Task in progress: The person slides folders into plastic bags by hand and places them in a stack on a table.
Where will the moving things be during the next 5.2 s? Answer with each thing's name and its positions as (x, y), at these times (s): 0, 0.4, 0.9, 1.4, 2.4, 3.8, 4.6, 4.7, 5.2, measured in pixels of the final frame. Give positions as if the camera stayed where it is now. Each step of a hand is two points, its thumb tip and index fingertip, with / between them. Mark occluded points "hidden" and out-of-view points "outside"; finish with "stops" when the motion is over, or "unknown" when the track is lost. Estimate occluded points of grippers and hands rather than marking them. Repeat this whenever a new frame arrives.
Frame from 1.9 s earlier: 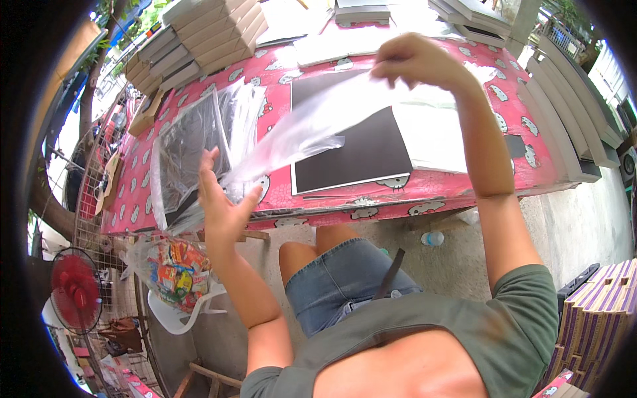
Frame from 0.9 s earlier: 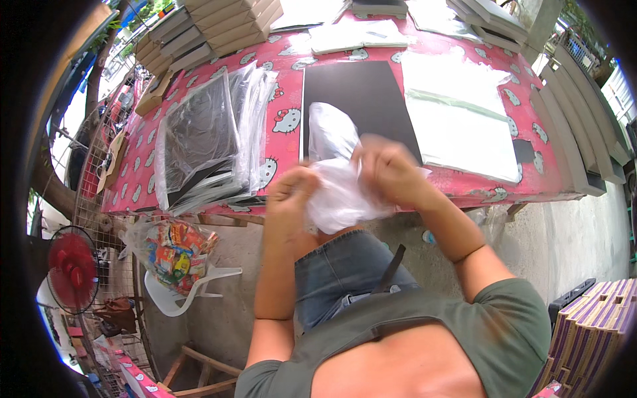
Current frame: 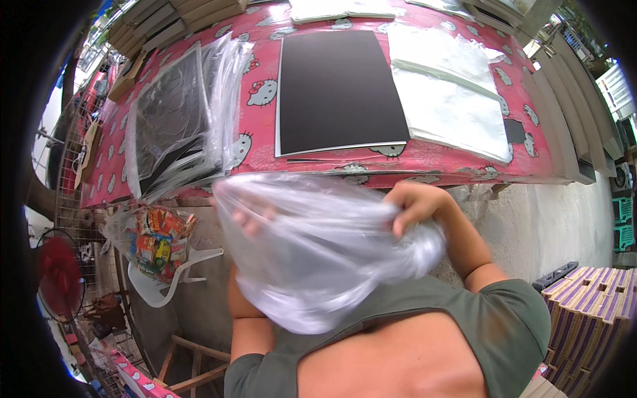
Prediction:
clear plastic bag: (318, 249) (330, 190) (348, 152) (346, 146) (359, 184) (350, 228) outside outside (297, 33)
black and white folder sheet: (338, 92) (338, 92) (338, 92) (338, 92) (291, 125) (311, 158) (287, 27) (310, 21) (294, 36)
left hand: (237, 237)/(263, 223) (242, 172)/(265, 163) (281, 156)/(275, 149) (293, 167)/(288, 160) (295, 195)/(289, 191) (287, 237)/(280, 227) (167, 54)/(170, 41) (219, 69)/(220, 59) (234, 112)/(241, 108)
right hand: (396, 232)/(384, 225) (406, 176)/(403, 172) (411, 146)/(416, 130) (402, 129)/(407, 121) (416, 163)/(414, 144) (412, 205)/(412, 192) outside/(405, 1) (397, 22)/(399, 27) (387, 59)/(394, 43)

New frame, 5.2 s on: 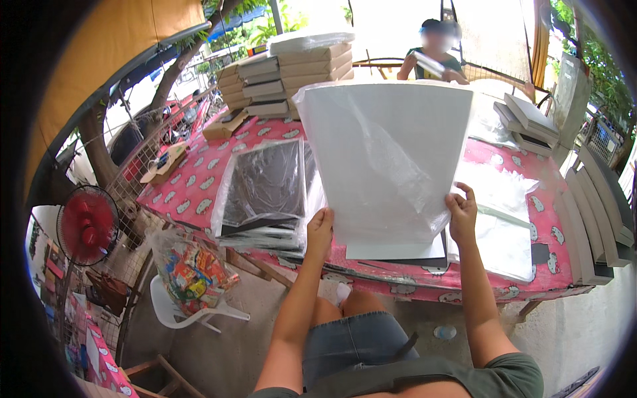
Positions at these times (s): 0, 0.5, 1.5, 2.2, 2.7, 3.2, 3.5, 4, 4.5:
clear plastic bag: (386, 159) (385, 237) (273, 174) (263, 186) stops
black and white folder sheet: (386, 164) (382, 268) (274, 174) (263, 186) stops
clear plastic bag: hidden hidden hidden (490, 201) (411, 219) (399, 210) (392, 201) (400, 210) (386, 230)
left hand: (331, 209)/(335, 208) (329, 279)/(320, 261) (205, 213)/(207, 205) (288, 219)/(282, 206) (392, 210)/(388, 212) (374, 210)/(372, 201) (322, 195)/(310, 200) (384, 191)/(376, 185) (347, 206)/(353, 201)
right hand: (448, 197)/(455, 184) (443, 275)/(438, 261) (317, 222)/(318, 219) (489, 178)/(498, 158) (416, 192)/(418, 190) (407, 152)/(404, 153) (450, 137)/(451, 134) (416, 156)/(400, 139) (424, 210)/(419, 206)

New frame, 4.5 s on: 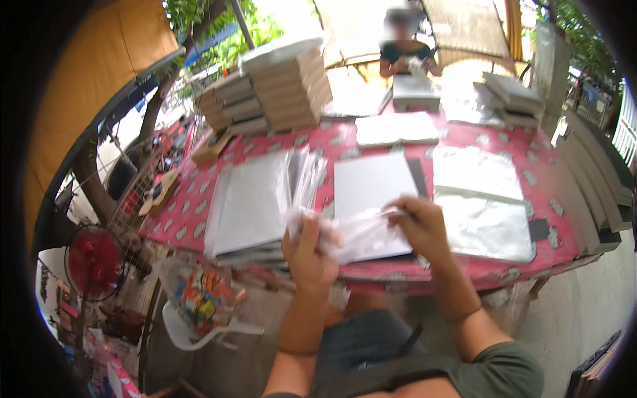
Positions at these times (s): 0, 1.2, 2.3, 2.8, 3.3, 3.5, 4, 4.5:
clear plastic bag: (353, 235) (366, 310) (352, 316) (382, 266) (388, 302) (383, 315) (353, 165) (349, 146)
black and white folder sheet: (376, 194) (376, 194) (376, 194) (376, 194) (383, 241) (382, 253) (357, 176) (357, 163)
left hand: (309, 217)/(316, 211) (323, 341)/(327, 340) (289, 298)/(312, 287) (325, 259)/(328, 261) (329, 295)/(331, 292) (325, 314)/(324, 311) (254, 172)/(267, 153) (313, 179)/(299, 176)
right hand: (391, 209)/(386, 206) (424, 276)/(416, 274) (416, 327)/(408, 322) (432, 263)/(433, 257) (441, 284)/(442, 277) (438, 311)/(440, 302) (452, 130)/(448, 137) (402, 147)/(409, 135)

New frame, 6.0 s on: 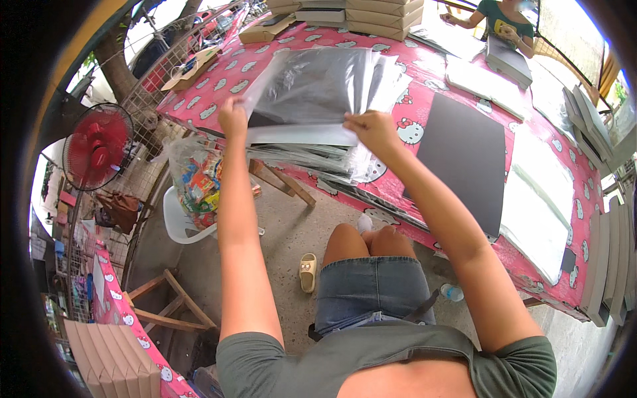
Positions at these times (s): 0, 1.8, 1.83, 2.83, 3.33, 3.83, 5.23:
clear plastic bag: (304, 88) (317, 94) stops
black and white folder sheet: (304, 92) (317, 94) stops
clear plastic bag: hidden (525, 214) (520, 217) (481, 156) (454, 165) (399, 208) (414, 287)
left hand: (240, 102)/(240, 94) (495, 211)/(490, 192) (489, 208)/(486, 191) (408, 110)/(409, 117) (365, 112)/(370, 115) (305, 165)/(306, 167) (350, 262)/(365, 260)
right hand: (346, 125)/(348, 118) (542, 215)/(552, 198) (540, 209)/(548, 194) (495, 192)/(519, 171) (573, 179)/(578, 164) (574, 190)/(580, 192) (459, 275)/(454, 275)

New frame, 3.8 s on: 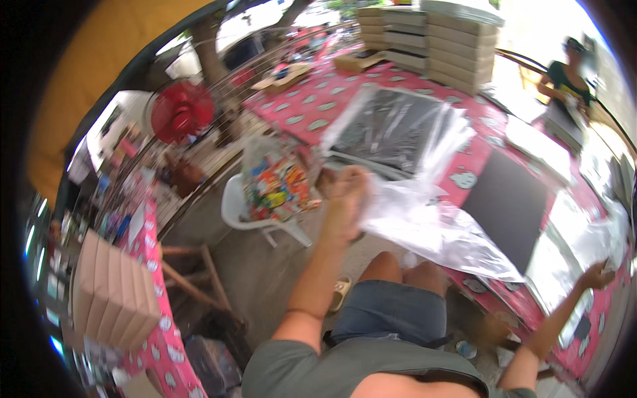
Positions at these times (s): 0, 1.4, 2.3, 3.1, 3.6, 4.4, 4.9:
clear plastic bag: (433, 227) (423, 295) (491, 279) (494, 255) (469, 302) (511, 143) (516, 138)
black and white folder sheet: (506, 209) (506, 209) (506, 209) (506, 209) (485, 252) (499, 149) (507, 151)
left hand: (368, 176)/(368, 178) (383, 262)/(396, 265) (393, 254)/(420, 257) (451, 226)/(446, 225) (401, 270)/(397, 267) (455, 128)/(448, 116) (456, 161)/(452, 151)
right hand: (598, 250)/(603, 253) (472, 302)/(469, 303) (488, 311)/(482, 308) (514, 274)/(518, 280) (488, 332)/(492, 325) (558, 180)/(558, 177) (550, 197)/(553, 190)

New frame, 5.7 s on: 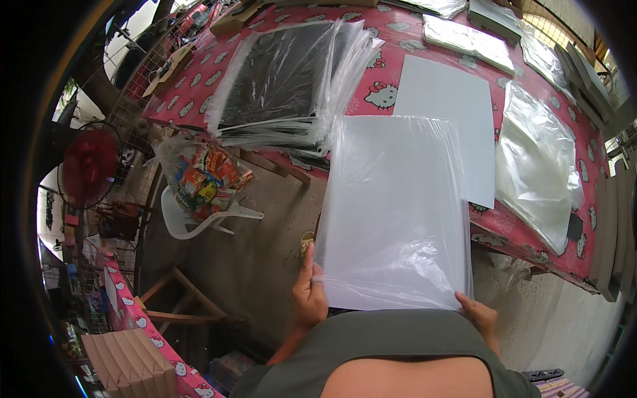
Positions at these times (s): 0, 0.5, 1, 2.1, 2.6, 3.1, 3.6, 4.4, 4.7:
clear plastic bag: (393, 214) (301, 73) (277, 63) (290, 71) stops
black and white folder sheet: (393, 214) (309, 69) (277, 64) (290, 71) stops
clear plastic bag: hidden hidden hidden (472, 171) (398, 130) (354, 141) (425, 114) (429, 213) (447, 260)
left hand: (317, 269)/(318, 250) (225, 126)/(227, 117) (277, 114)/(266, 101) (471, 148)/(463, 121) (295, 104)/(294, 109) (281, 118)/(265, 113) (396, 105)/(398, 93) (415, 213)/(416, 202) (408, 247)/(407, 235)
right hand: (460, 307)/(460, 291) (405, 164)/(401, 146) (309, 118)/(313, 102) (464, 121)/(474, 116) (502, 133)/(501, 129) (420, 157)/(421, 155) (459, 131)/(461, 80) (447, 227)/(455, 210) (486, 233)/(482, 234)

